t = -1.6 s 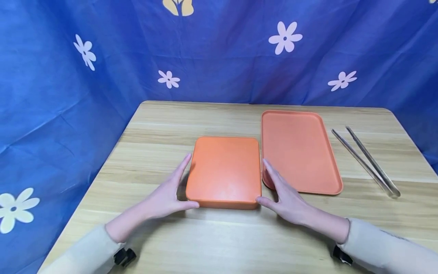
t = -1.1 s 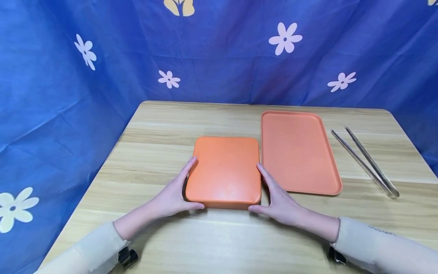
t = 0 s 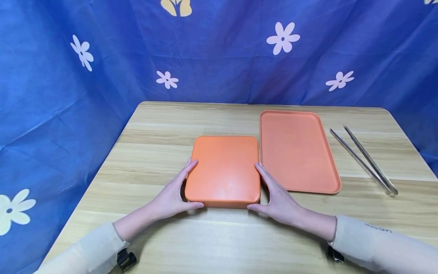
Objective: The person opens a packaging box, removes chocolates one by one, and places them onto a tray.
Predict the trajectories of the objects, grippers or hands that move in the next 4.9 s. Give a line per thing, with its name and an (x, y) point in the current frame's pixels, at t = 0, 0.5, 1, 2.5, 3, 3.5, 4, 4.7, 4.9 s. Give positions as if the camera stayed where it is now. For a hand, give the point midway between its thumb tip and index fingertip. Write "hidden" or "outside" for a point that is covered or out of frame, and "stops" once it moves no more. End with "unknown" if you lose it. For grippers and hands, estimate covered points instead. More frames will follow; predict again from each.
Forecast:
orange square box lid: (224, 167) (223, 167) (223, 167) (223, 150) (228, 144) (226, 129) (228, 104) stops
right hand: (240, 185) (239, 186) (239, 187) (245, 167) (255, 149) (255, 130) (254, 100) (250, 90) (247, 89)

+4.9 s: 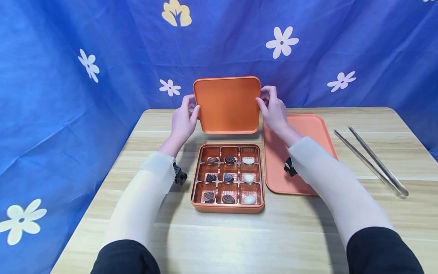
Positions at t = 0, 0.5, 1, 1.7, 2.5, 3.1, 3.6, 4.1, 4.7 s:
orange square box lid: (229, 106) (226, 113) (230, 122) (230, 127) stops
left hand: (186, 100) (188, 104) (193, 112) (197, 120) (193, 122) (179, 121) (179, 150) (187, 168) (187, 169)
right hand: (248, 93) (243, 99) (242, 111) (241, 118) (245, 117) (274, 115) (328, 133) (357, 151) (357, 156)

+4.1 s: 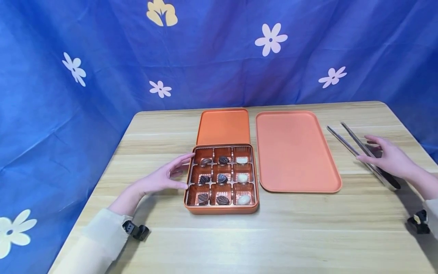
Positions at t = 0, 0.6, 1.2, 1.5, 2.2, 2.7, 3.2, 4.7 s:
metal tongs: (365, 156) (365, 155) (369, 147) (352, 132) (270, 121) (241, 123) (224, 132) (223, 131)
right hand: (351, 146) (350, 151) (358, 146) (339, 132) (264, 122) (230, 125) (214, 134) (212, 135)

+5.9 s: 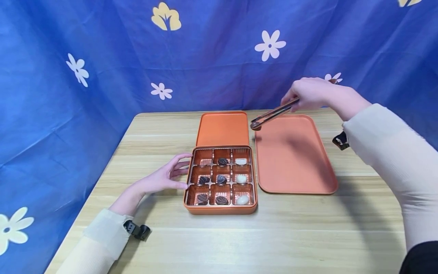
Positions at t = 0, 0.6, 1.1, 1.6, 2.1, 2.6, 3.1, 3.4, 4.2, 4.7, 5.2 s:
metal tongs: (292, 104) (307, 109) (304, 113) (299, 113) (272, 123) (252, 131) (240, 138) (241, 139) (262, 121) (307, 118) (324, 114)
round brown chocolate: (255, 126) (274, 124) (272, 126) stops
dark ridged oval chocolate: (222, 161) (222, 161) (222, 161) (222, 161) (222, 161) (222, 161) (222, 161) (223, 162) (228, 145) (266, 133) (286, 125)
right hand: (275, 108) (293, 113) (289, 116) (283, 115) (258, 127) (238, 136) (230, 142) (232, 143) (247, 127) (288, 121) (307, 117)

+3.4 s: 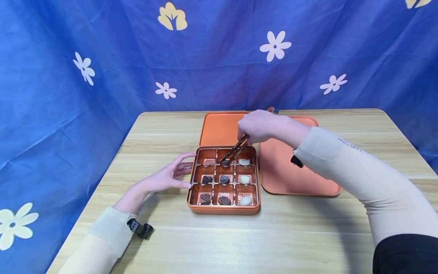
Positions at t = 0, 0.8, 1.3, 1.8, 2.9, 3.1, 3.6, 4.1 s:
metal tongs: (244, 139) (266, 122) (311, 119) (329, 116) (329, 118) (325, 118) (298, 123) (279, 125)
dark ridged oval chocolate: (226, 162) (231, 145) (269, 134) (290, 126) stops
right hand: (235, 143) (250, 128) (293, 122) (311, 119) (311, 119) (305, 121) (281, 128) (265, 130)

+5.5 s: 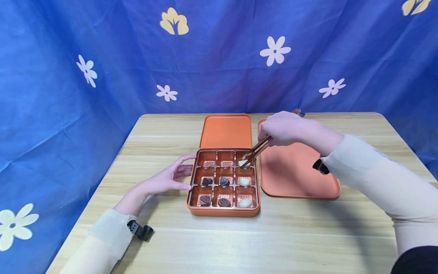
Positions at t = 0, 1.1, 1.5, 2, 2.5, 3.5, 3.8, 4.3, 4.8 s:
metal tongs: (268, 140) (339, 118) (348, 119) (346, 120) (341, 117) (266, 142) (250, 153) (231, 149) (223, 154)
white chocolate: (243, 163) (293, 130) (305, 128) (308, 129) stops
right hand: (260, 144) (318, 121) (328, 121) (328, 123) (321, 118) (248, 146) (237, 156) (219, 154) (211, 157)

